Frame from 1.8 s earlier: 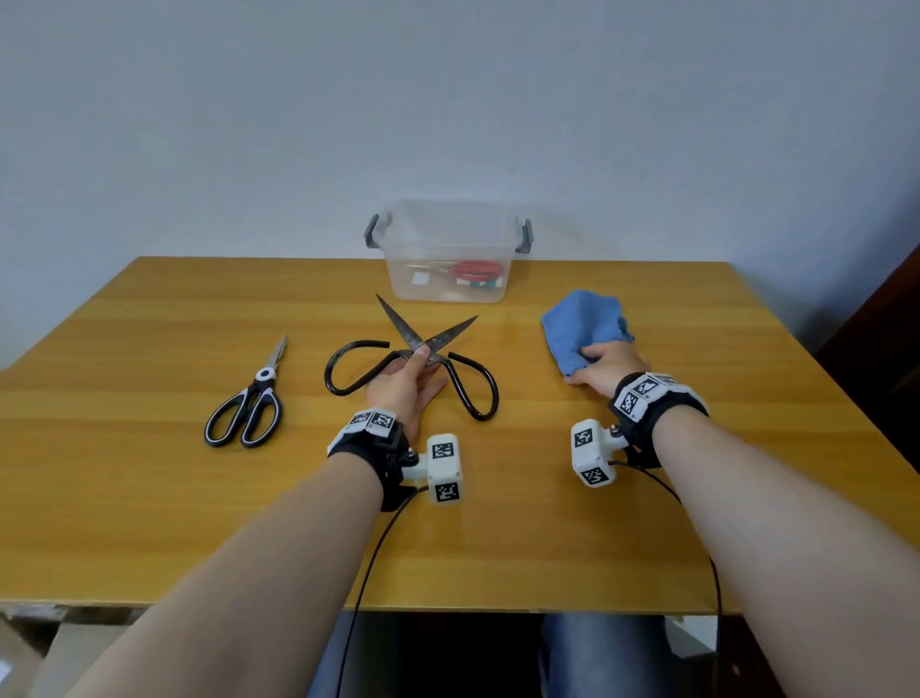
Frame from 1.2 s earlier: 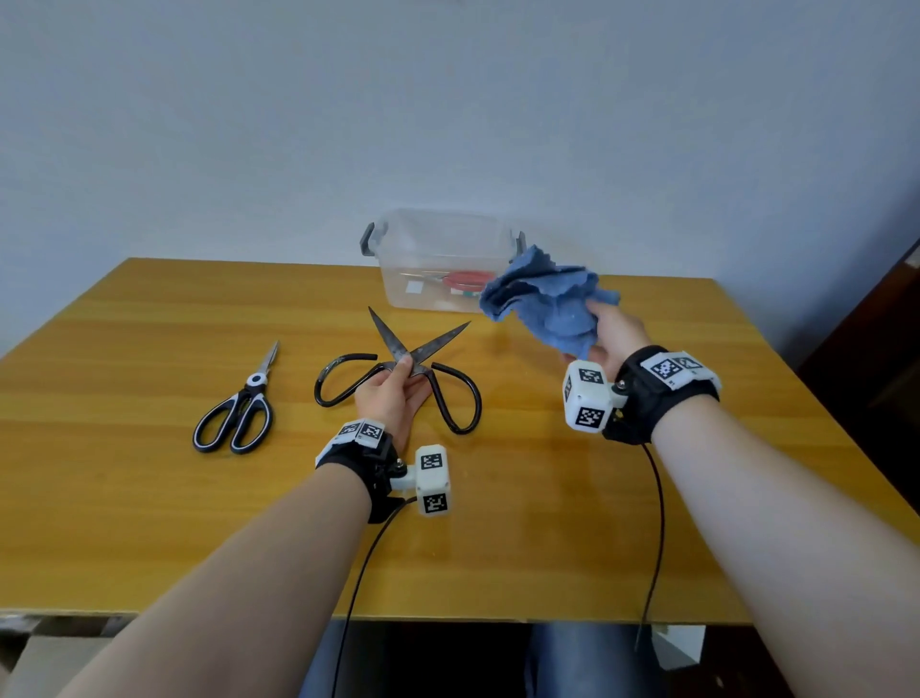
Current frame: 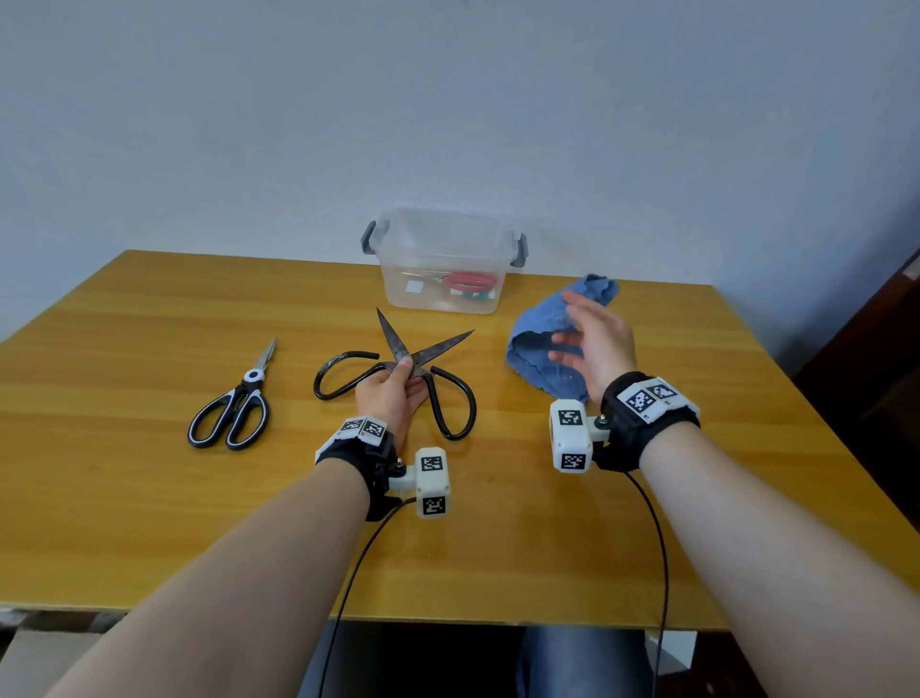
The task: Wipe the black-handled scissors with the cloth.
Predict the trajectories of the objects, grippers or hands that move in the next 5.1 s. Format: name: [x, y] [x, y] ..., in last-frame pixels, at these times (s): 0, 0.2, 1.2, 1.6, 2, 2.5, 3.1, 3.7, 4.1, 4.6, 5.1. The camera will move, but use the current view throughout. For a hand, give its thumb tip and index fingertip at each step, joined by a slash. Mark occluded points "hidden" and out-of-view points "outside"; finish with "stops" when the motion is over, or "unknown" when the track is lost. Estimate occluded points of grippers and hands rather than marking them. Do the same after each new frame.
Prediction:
large black-handled iron scissors: [405, 363] [406, 363] [410, 362] [411, 362] [406, 328] [451, 260] [431, 294] [434, 293] [443, 303] [457, 309] [464, 307]
blue cloth: [549, 340] [557, 359] [524, 410] [522, 425] [516, 356] [487, 376] [522, 331] [481, 328] [482, 325] [486, 325] [490, 326]
left hand: [409, 362]/[416, 372] [409, 365]/[417, 374] [414, 364]/[420, 375] [414, 363]/[420, 373] [408, 334]/[420, 344] [449, 262]/[464, 277] [434, 289]/[441, 301] [433, 292]/[428, 309] [442, 302]/[449, 323] [455, 306]/[454, 329] [462, 306]/[462, 327]
right hand: [571, 314]/[562, 304] [600, 370]/[598, 352] [516, 376]/[502, 355] [508, 401]/[544, 395] [525, 329]/[551, 341] [480, 325]/[473, 318] [534, 299]/[538, 298] [473, 313]/[484, 291] [478, 310]/[478, 296] [476, 312]/[476, 307] [480, 309]/[483, 309]

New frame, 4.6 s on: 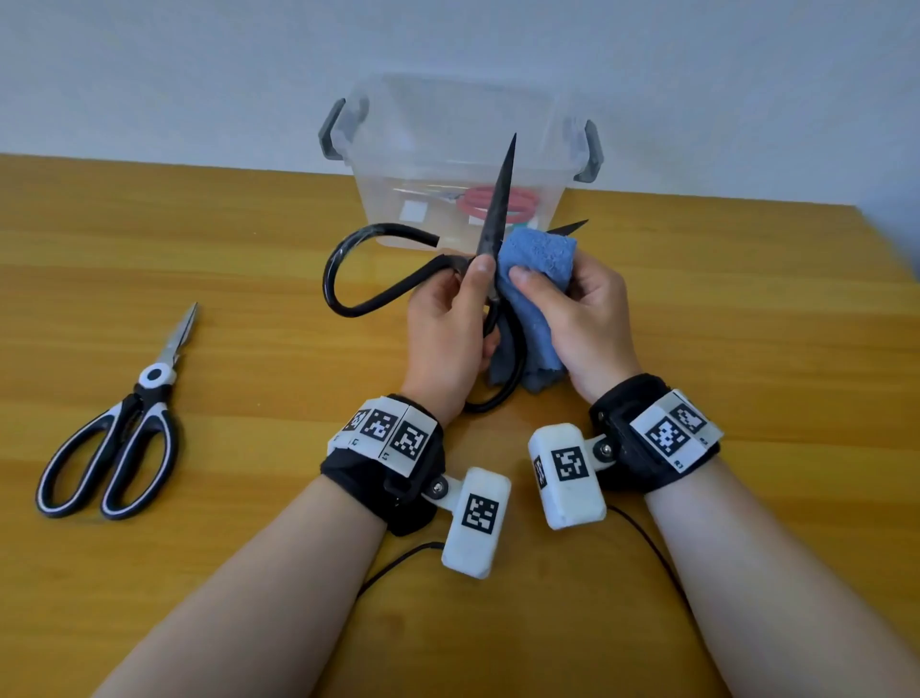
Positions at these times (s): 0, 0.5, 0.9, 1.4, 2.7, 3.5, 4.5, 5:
large black-handled iron scissors: [484, 265] [496, 261] [491, 267] [491, 268] [502, 270] [503, 271] [497, 267] [495, 267]
left hand: [481, 259]/[478, 301] [493, 258]/[492, 296] [488, 263]/[476, 306] stops
right hand: [517, 270]/[517, 261] [523, 263]/[529, 266] [514, 271]/[518, 277] [514, 273]/[521, 277] [540, 261]/[551, 282] [540, 256]/[544, 278] [539, 258]/[541, 269] [524, 267]/[525, 272]

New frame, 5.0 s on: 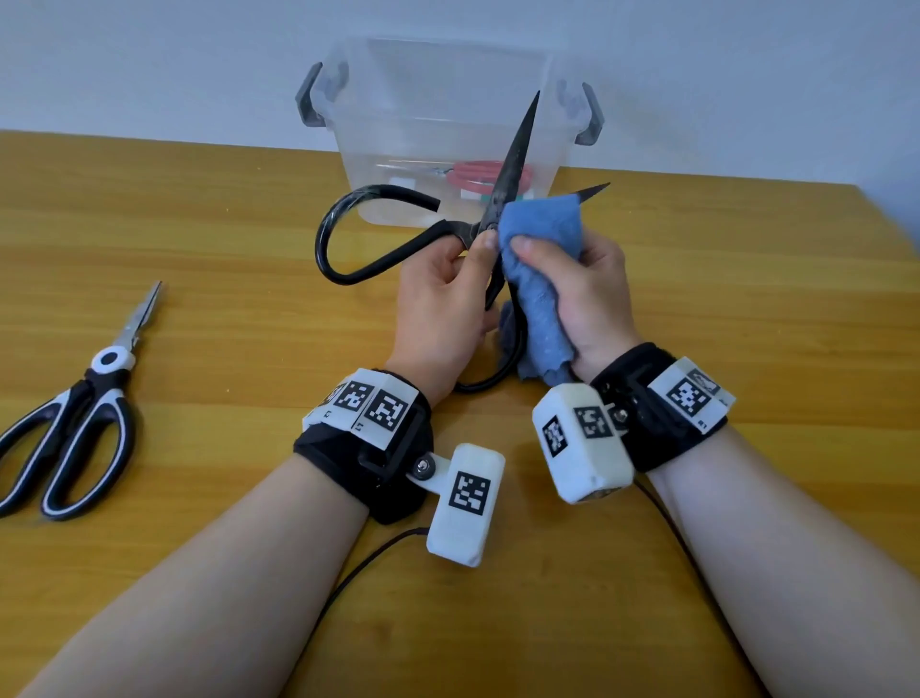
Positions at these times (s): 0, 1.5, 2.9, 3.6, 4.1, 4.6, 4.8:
large black-handled iron scissors: [487, 235] [502, 240] [493, 233] [485, 230] [478, 226] [467, 218] [484, 232]
blue cloth: [538, 276] [554, 271] [570, 257] [599, 262] [606, 264] [538, 277] [534, 290]
left hand: [483, 235]/[462, 282] [496, 239]/[490, 286] [485, 231]/[507, 265] [479, 230]/[484, 274] [473, 227]/[450, 273] [462, 225]/[443, 263] [481, 236]/[461, 270]
right hand: [519, 235]/[520, 240] [542, 226]/[547, 242] [573, 208]/[571, 219] [623, 203]/[603, 212] [628, 201]/[607, 213] [524, 231]/[527, 232] [507, 237]/[511, 243]

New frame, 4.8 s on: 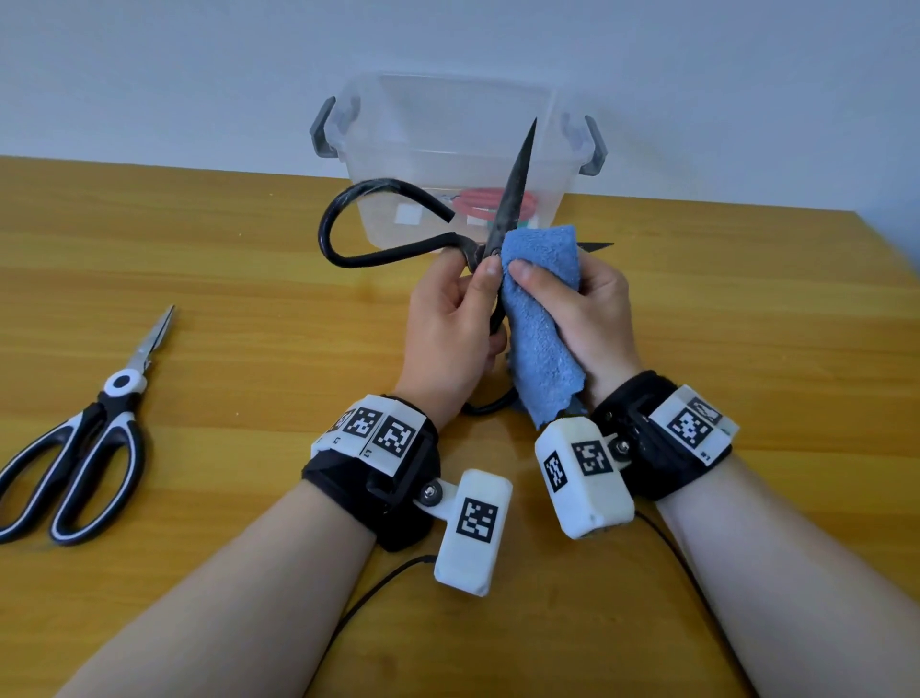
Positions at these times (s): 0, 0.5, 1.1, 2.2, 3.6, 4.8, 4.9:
large black-handled iron scissors: [492, 260] [489, 259] [492, 261] [445, 247] [494, 258] [493, 262] [500, 263]
blue cloth: [540, 317] [536, 324] [543, 311] [538, 264] [535, 282] [537, 292] [545, 284]
left hand: [488, 264]/[469, 297] [480, 262]/[467, 300] [481, 263]/[467, 301] [436, 245]/[447, 275] [490, 258]/[478, 300] [493, 264]/[473, 308] [495, 266]/[471, 309]
right hand: [514, 265]/[518, 271] [515, 270]/[524, 276] [525, 261]/[533, 272] [557, 247]/[591, 203] [520, 261]/[526, 269] [520, 267]/[523, 288] [539, 258]/[546, 293]

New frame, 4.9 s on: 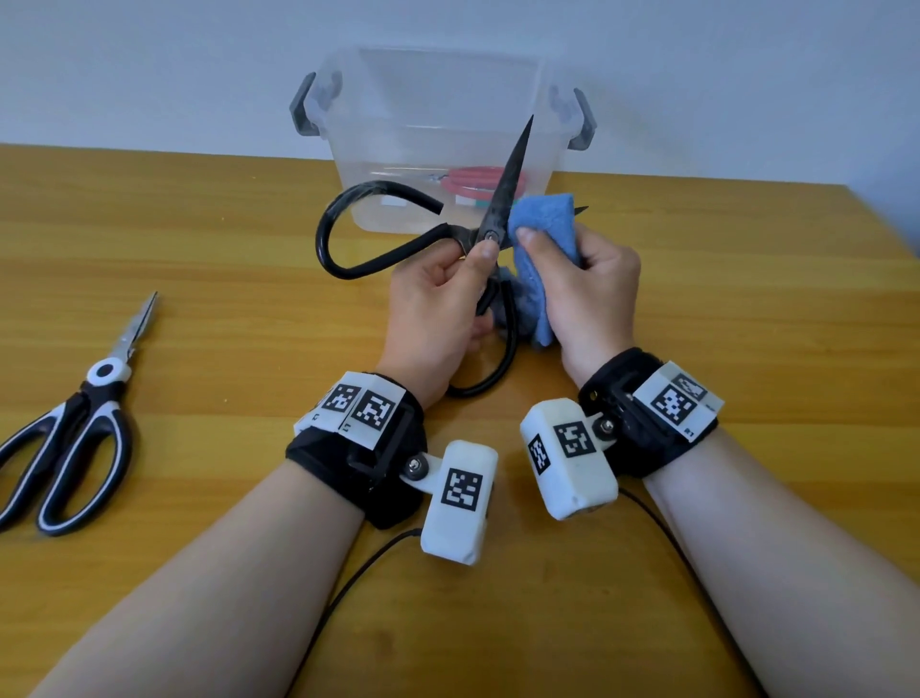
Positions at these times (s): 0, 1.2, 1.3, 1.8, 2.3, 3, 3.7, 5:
large black-handled iron scissors: [489, 240] [490, 243] [495, 244] [495, 246] [495, 245] [486, 237] [469, 232] [495, 245]
blue cloth: [535, 262] [534, 270] [542, 265] [554, 266] [580, 258] [589, 252] [520, 244] [550, 267]
left hand: [484, 244]/[460, 288] [491, 246]/[464, 289] [495, 249]/[468, 290] [491, 249]/[476, 292] [490, 247]/[487, 288] [485, 242]/[481, 285] [471, 234]/[471, 274] [491, 248]/[487, 287]
right hand: [528, 235]/[536, 270] [509, 244]/[511, 259] [532, 231]/[536, 254] [548, 222]/[553, 261] [586, 215]/[584, 242] [609, 216]/[612, 224] [511, 242]/[502, 212] [558, 226]/[561, 218]

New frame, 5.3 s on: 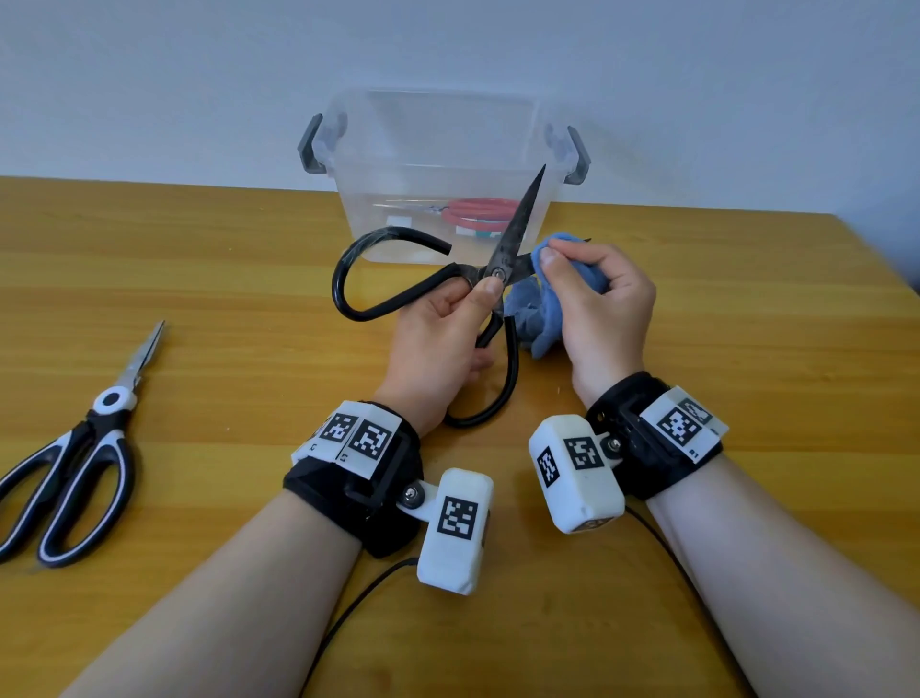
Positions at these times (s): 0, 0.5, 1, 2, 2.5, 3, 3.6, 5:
large black-handled iron scissors: [494, 278] [489, 276] [492, 275] [487, 274] [488, 273] [456, 259] [486, 268] [525, 311]
blue cloth: [546, 295] [531, 311] [544, 296] [530, 306] [559, 284] [540, 296] [526, 309] [630, 336]
left hand: [494, 280]/[483, 317] [490, 279]/[484, 320] [490, 279]/[485, 315] [485, 274]/[483, 316] [483, 273]/[480, 315] [456, 258]/[466, 302] [483, 270]/[480, 315] [522, 309]/[535, 318]
right hand: [549, 257]/[553, 249] [521, 274]/[526, 268] [549, 257]/[555, 257] [510, 277]/[519, 271] [571, 242]/[579, 232] [543, 257]/[549, 244] [508, 274]/[508, 258] [641, 311]/[642, 288]

